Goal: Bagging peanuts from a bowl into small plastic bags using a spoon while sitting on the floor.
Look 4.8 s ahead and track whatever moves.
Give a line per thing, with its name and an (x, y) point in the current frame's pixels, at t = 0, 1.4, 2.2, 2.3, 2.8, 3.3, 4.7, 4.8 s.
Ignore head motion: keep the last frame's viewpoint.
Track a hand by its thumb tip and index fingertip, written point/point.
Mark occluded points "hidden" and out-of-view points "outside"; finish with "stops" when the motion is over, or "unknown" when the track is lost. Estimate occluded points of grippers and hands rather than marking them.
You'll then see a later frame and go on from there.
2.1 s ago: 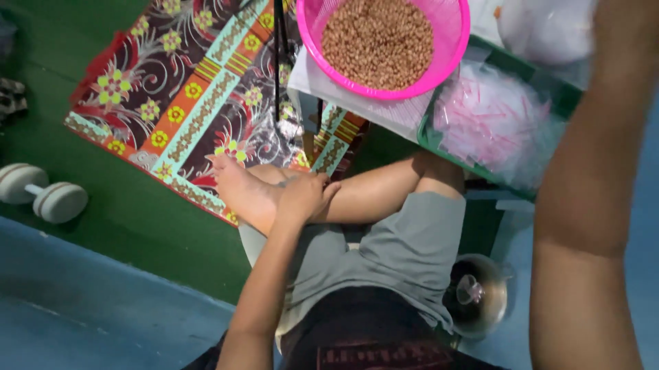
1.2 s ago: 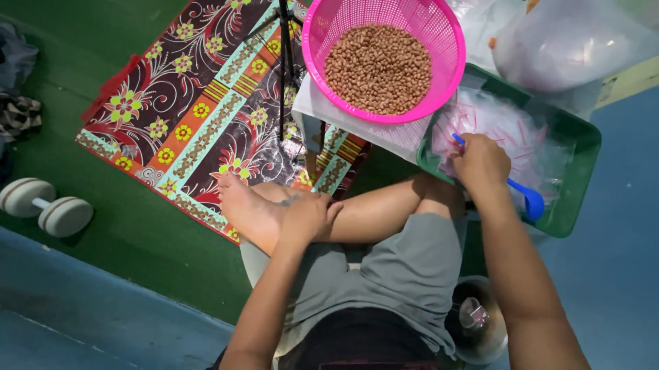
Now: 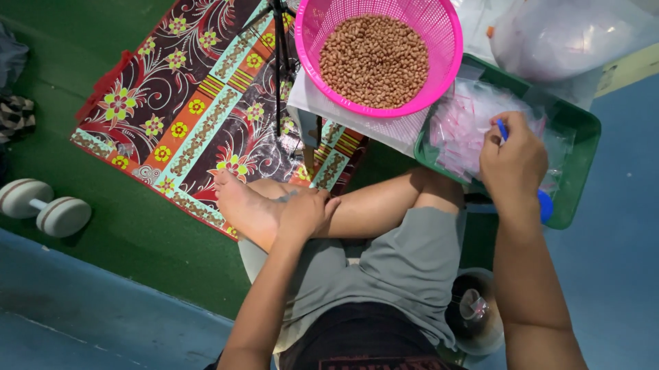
blue plastic spoon: (524, 171) (402, 235) (402, 234) (402, 234) (395, 238) (387, 237) (402, 234) (406, 234)
left hand: (335, 199)/(322, 200) (341, 229)/(344, 222) (342, 233)/(343, 226) (343, 233)/(344, 227) (337, 222)/(335, 215) (342, 236)/(337, 230) (343, 230)/(348, 227) (345, 227)/(348, 225)
right hand: (496, 135)/(497, 123) (356, 227)/(360, 226) (356, 228)/(360, 227) (356, 228)/(360, 228) (343, 235)/(349, 227) (338, 233)/(341, 226) (360, 223)/(368, 228) (362, 223)/(369, 223)

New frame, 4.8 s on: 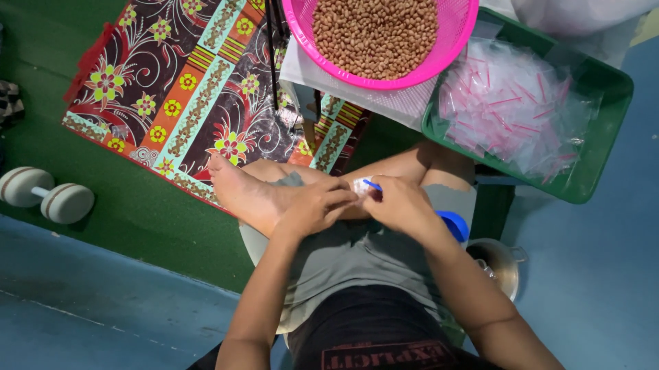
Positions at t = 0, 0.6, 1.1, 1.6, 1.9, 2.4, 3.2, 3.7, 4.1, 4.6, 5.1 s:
blue plastic spoon: (416, 208) (480, 106) (425, 68) (422, 67) (429, 61) (422, 63) (434, 58) (437, 55) (437, 55) (436, 59) (426, 67)
small clear zip bag: (359, 189) (319, 154) (325, 155) stops
left hand: (351, 202)/(353, 199) (322, 165)/(322, 158) stops
right hand: (368, 197)/(376, 196) (548, 129)/(511, 109) (437, 91)/(436, 71) (446, 84)/(442, 70) (454, 82)/(450, 67) (447, 82)/(443, 68) (454, 81)/(454, 66) (459, 81)/(459, 65) (460, 80)/(459, 65) (458, 84)/(457, 68) (457, 83)/(449, 70)

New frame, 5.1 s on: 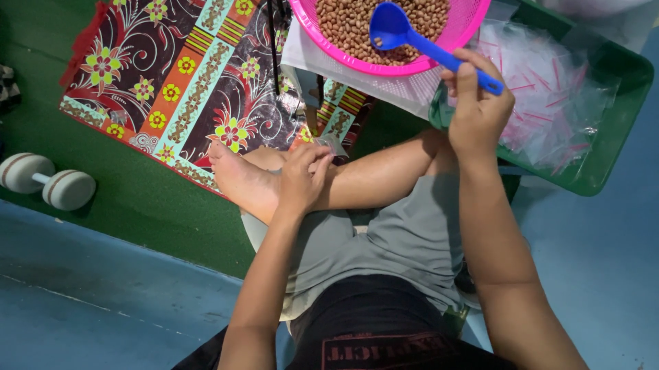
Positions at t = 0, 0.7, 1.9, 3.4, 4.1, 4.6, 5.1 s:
blue plastic spoon: (433, 51) (419, 43) (435, 44) (404, 133) (371, 161) (391, 197) (376, 193)
small clear zip bag: (332, 147) (332, 148) (333, 149) (324, 140) (323, 136) (337, 157) (339, 159)
left hand: (329, 158)/(328, 151) (330, 159)/(329, 152) (330, 160)/(329, 153) (327, 145)/(319, 133) (325, 143)/(317, 137) (338, 157)/(332, 153) (340, 165)/(335, 140)
right hand: (466, 69)/(458, 55) (439, 68)/(439, 49) (460, 68)/(457, 53) (452, 157)/(445, 141) (398, 205)/(390, 190) (360, 174)/(363, 142) (347, 166)/(346, 153)

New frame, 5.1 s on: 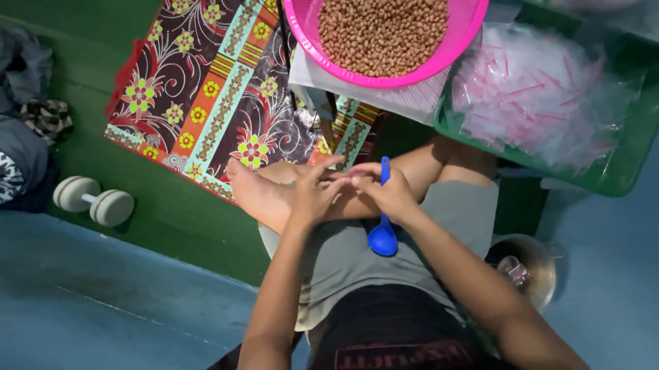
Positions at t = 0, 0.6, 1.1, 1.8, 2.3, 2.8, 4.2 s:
blue plastic spoon: (384, 207) (389, 207) (466, 181) (568, 51) (467, 216) (503, 219) (475, 216)
small clear zip bag: (345, 175) (351, 184) (444, 137) hidden hidden hidden hidden
left hand: (347, 181)/(340, 157) (354, 187)/(356, 184) (346, 179)/(347, 173) (354, 183)/(352, 177) (357, 190)/(343, 205) (528, 347)/(528, 279) (486, 116)/(490, 119)
right hand: (354, 182)/(353, 169) (355, 187)/(355, 179) (507, 127)/(501, 133) (510, 23)/(531, 18) (403, 206)/(423, 215) (416, 200)/(437, 212) (417, 208)/(421, 218)

